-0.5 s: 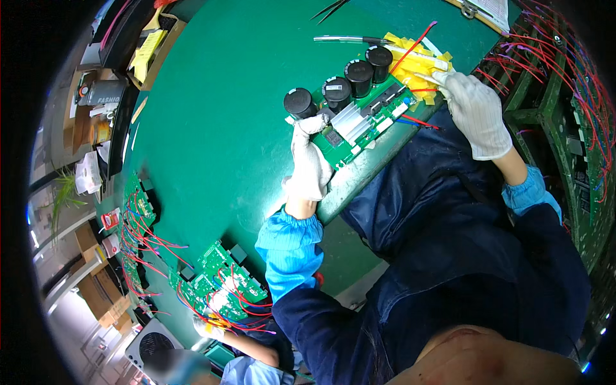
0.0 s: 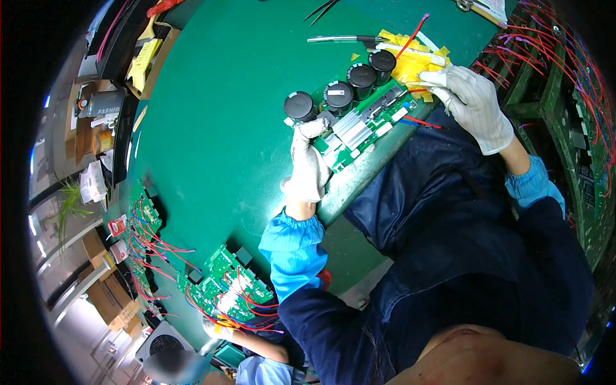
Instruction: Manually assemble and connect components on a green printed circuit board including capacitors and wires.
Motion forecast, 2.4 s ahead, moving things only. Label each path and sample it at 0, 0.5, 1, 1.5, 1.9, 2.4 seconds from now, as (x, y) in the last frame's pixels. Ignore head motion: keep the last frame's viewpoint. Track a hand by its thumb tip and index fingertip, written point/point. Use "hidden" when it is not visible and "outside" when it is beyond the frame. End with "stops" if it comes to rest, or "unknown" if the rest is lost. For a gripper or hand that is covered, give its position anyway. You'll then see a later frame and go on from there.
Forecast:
right hand: (434, 91)/(429, 76) (428, 85)/(420, 71) (428, 82)/(418, 69) stops

